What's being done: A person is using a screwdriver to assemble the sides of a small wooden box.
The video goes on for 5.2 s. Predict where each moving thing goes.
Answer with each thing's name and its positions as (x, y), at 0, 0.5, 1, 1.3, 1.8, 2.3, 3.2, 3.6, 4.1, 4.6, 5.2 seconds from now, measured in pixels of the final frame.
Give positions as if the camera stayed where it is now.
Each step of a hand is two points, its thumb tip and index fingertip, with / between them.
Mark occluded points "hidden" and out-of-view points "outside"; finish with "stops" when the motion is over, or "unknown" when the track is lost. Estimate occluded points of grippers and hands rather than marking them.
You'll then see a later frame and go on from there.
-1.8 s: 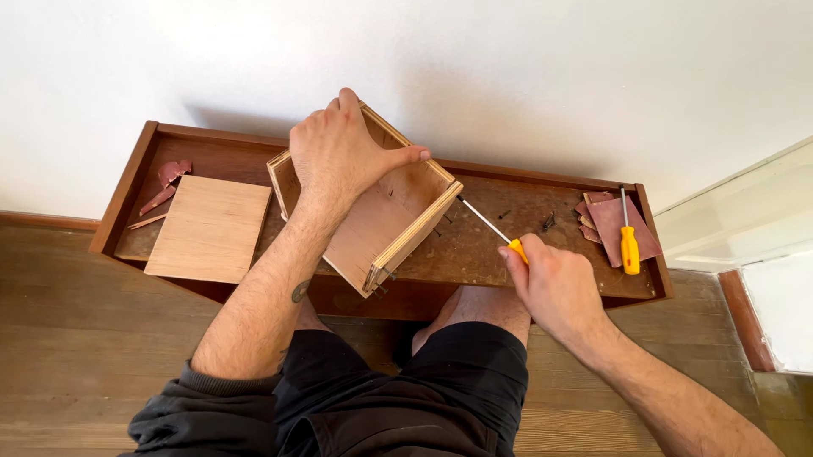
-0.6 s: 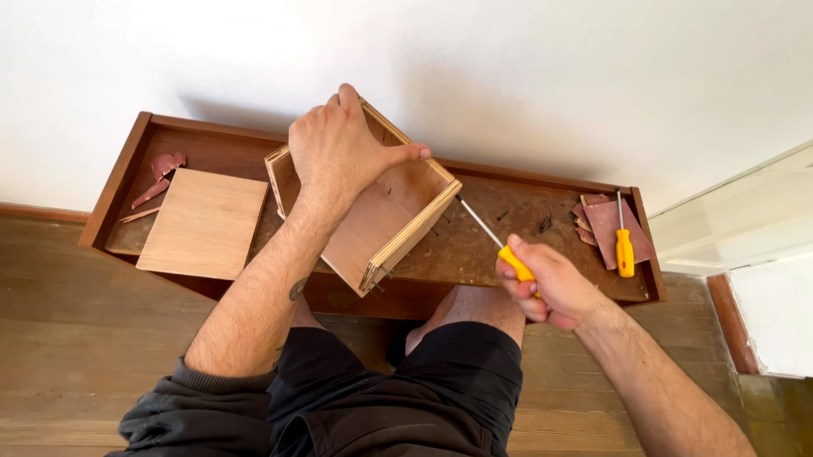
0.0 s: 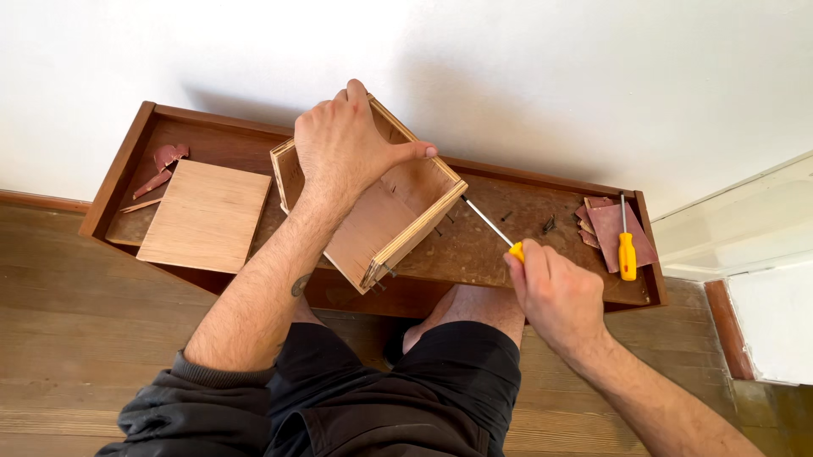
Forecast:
small plywood box: (371, 201) (370, 199) (369, 199) (366, 200) (365, 202) (360, 195) (360, 195) (358, 195) (374, 223) (422, 221) (423, 220)
yellow-handled screwdriver: (516, 250) (513, 249) (518, 241) (512, 252) (484, 318) (438, 340) (532, 239) stops
small dark screw: (464, 197) (463, 196) (463, 192) (458, 199) hidden hidden hidden hidden (453, 226) (497, 179) (498, 177)
left hand: (440, 152)/(354, 121) (437, 151)/(352, 119) (439, 151)/(354, 120) (438, 155)/(353, 120) (429, 144)/(402, 69) (429, 347)/(436, 306) (330, 319)/(340, 321) (343, 288)/(323, 249) (336, 297)/(334, 274) (382, 268)/(356, 194) (382, 266)/(353, 284)
right hand: (511, 255)/(529, 253) (512, 248)/(514, 262) (514, 245)/(524, 255) (514, 233)/(511, 275) (486, 330)/(472, 330) (429, 361)/(423, 346) (520, 272)/(525, 265) (430, 296)/(431, 273) (432, 295)/(444, 233) (461, 271)/(504, 199) (459, 271)/(507, 200)

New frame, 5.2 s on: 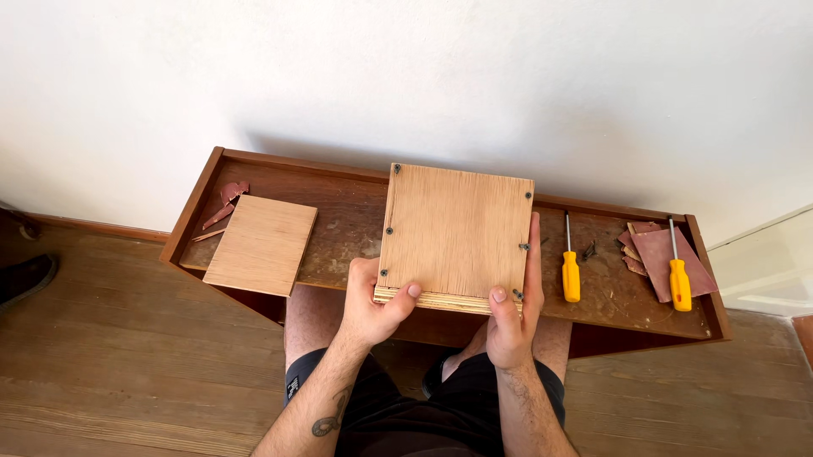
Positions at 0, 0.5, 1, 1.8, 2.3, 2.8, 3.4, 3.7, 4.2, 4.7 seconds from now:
small plywood box: (455, 237) (455, 240) (455, 259) (454, 274) (419, 256) (408, 224) (415, 230) (415, 233) (403, 232) (406, 233)
small dark screw: (528, 196) (529, 199) (530, 218) (530, 259) (508, 248) hidden hidden hidden hidden hidden
left hand: (417, 283)/(390, 300) (416, 286)/(386, 302) (413, 304)/(384, 316) (368, 297)/(415, 252) (442, 312)/(450, 287) (465, 277)/(462, 227) (457, 336)/(447, 280) (382, 214)/(336, 170) (350, 207)/(347, 176) (353, 208)/(343, 154)
right hand: (491, 286)/(538, 217) (490, 290)/(537, 220) (491, 311)/(542, 241) (494, 338)/(538, 273) (486, 302)/(517, 263) (480, 296)/(470, 285) (486, 297)/(478, 288) (495, 298)/(488, 287) (552, 282)/(560, 272) (555, 280)/(558, 274)

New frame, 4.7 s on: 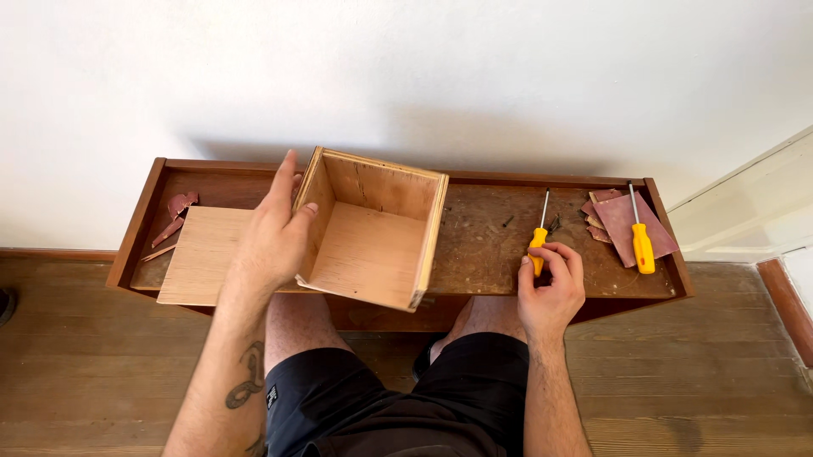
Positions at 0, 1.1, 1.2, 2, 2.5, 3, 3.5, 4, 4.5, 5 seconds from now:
small plywood box: (371, 228) (390, 225) (386, 226) (361, 194) (410, 184) stops
yellow-handled screwdriver: (540, 236) (538, 236) (538, 234) (537, 236) (533, 235) (601, 223) (570, 224) (555, 226) (552, 209) (545, 217)
left hand: (312, 208)/(295, 153) (348, 289)/(301, 247) (351, 267)/(304, 223) (340, 205)/(376, 169) (440, 212)/(467, 177) (448, 253)/(461, 232) (340, 299)/(346, 282) (336, 298)/(350, 287) (346, 297)/(361, 290) (342, 298)/(357, 293)
right hand: (528, 258)/(530, 252) (524, 256)/(533, 251) (525, 258)/(534, 252) (541, 259)/(549, 254) (536, 260)/(547, 252) (619, 250)/(628, 246) (535, 220)/(535, 207) (517, 219)/(515, 214) (509, 195)/(500, 205) (502, 198)/(496, 203)

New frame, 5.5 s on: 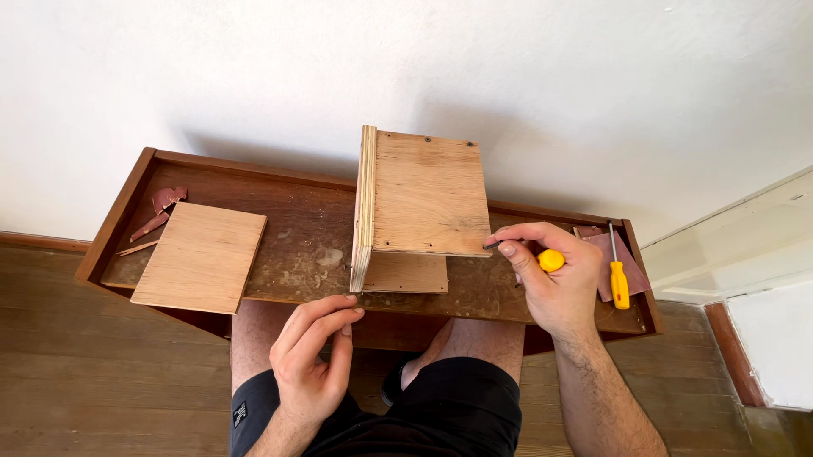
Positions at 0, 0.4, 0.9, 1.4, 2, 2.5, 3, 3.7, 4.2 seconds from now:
yellow-handled screwdriver: (551, 260) (548, 259) (621, 202) (582, 180) (567, 166) (566, 172) (564, 173) (559, 185) (554, 182)
left hand: (343, 319)/(360, 315) (360, 326)/(379, 323) (488, 243)/(504, 223) (512, 227)/(512, 219) (513, 239)/(512, 209) (509, 232)/(507, 219) (499, 226)/(508, 226) (480, 242)/(500, 205) (476, 239)/(496, 214)
right hand: (504, 238)/(498, 239) (496, 244)/(504, 213) (671, 168)/(675, 137) (606, 128)/(613, 110) (554, 128)/(607, 98) (553, 135)/(601, 102) (548, 133)/(598, 100) (537, 136)/(573, 78) (551, 130)/(587, 69)

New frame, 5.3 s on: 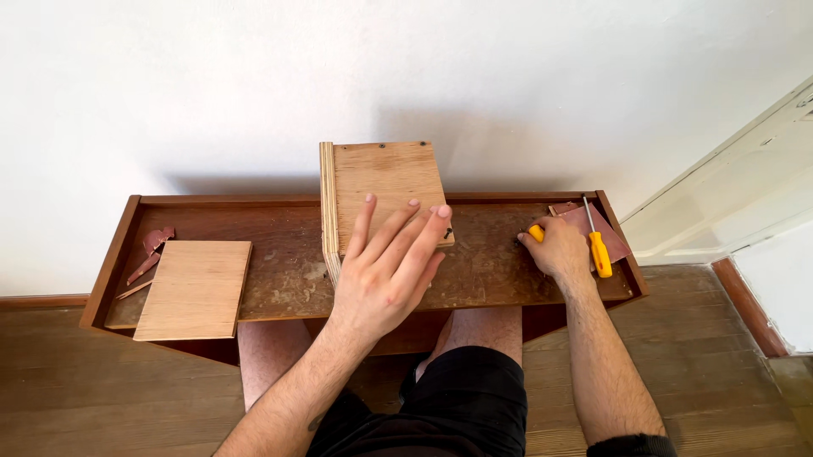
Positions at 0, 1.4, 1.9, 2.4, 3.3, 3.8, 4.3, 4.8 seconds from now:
yellow-handled screwdriver: (539, 232) (486, 216) (517, 209) (520, 221) (433, 179) (429, 177) (438, 174) (394, 185)
left hand: (440, 245)/(449, 210) (398, 255)/(385, 222) (403, 255)/(383, 225) (402, 258)/(384, 222) (400, 237)/(392, 247) stops
right hand: (522, 237)/(527, 232) (415, 226)/(411, 233) (420, 227)/(406, 234) (406, 254)/(393, 240) (457, 151)/(453, 99) (449, 142)/(446, 85) (469, 137)/(464, 70) (380, 169)/(374, 90)

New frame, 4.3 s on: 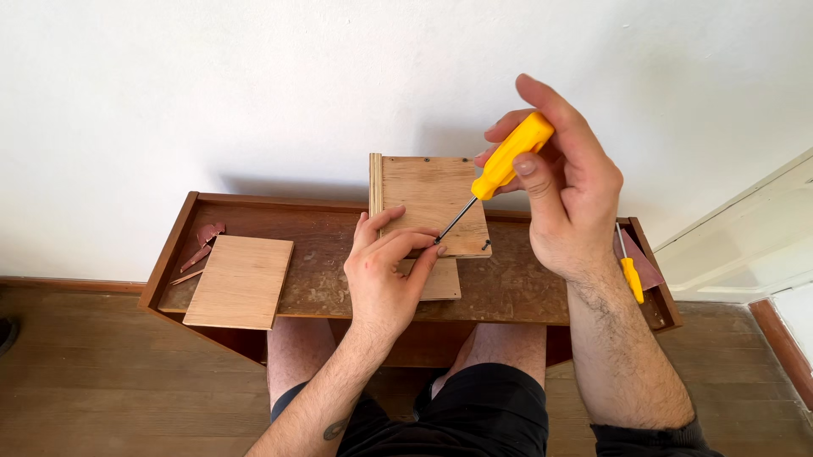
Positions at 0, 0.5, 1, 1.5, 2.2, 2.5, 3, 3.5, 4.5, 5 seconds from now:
yellow-handled screwdriver: (490, 180) (451, 187) (460, 177) (456, 178) (455, 181) (448, 182) (449, 186) (447, 189) (560, 254) (568, 263)
left hand: (437, 243)/(431, 248) (437, 243)/(433, 245) (426, 258)/(422, 218) (422, 261)/(413, 202) (423, 257)/(407, 200) (424, 258)/(405, 200) (423, 260)/(408, 200) (422, 258)/(407, 199) (421, 259)/(418, 206) (421, 258)/(419, 207)
right hand: (524, 147)/(522, 88) (438, 172)/(444, 101) (451, 139)/(453, 92) (478, 141)/(451, 86) (435, 145)/(447, 92) (446, 153)/(447, 106) (449, 157)/(442, 114) (460, 159)/(435, 126) (545, 261)/(542, 252) (553, 263)/(560, 265)

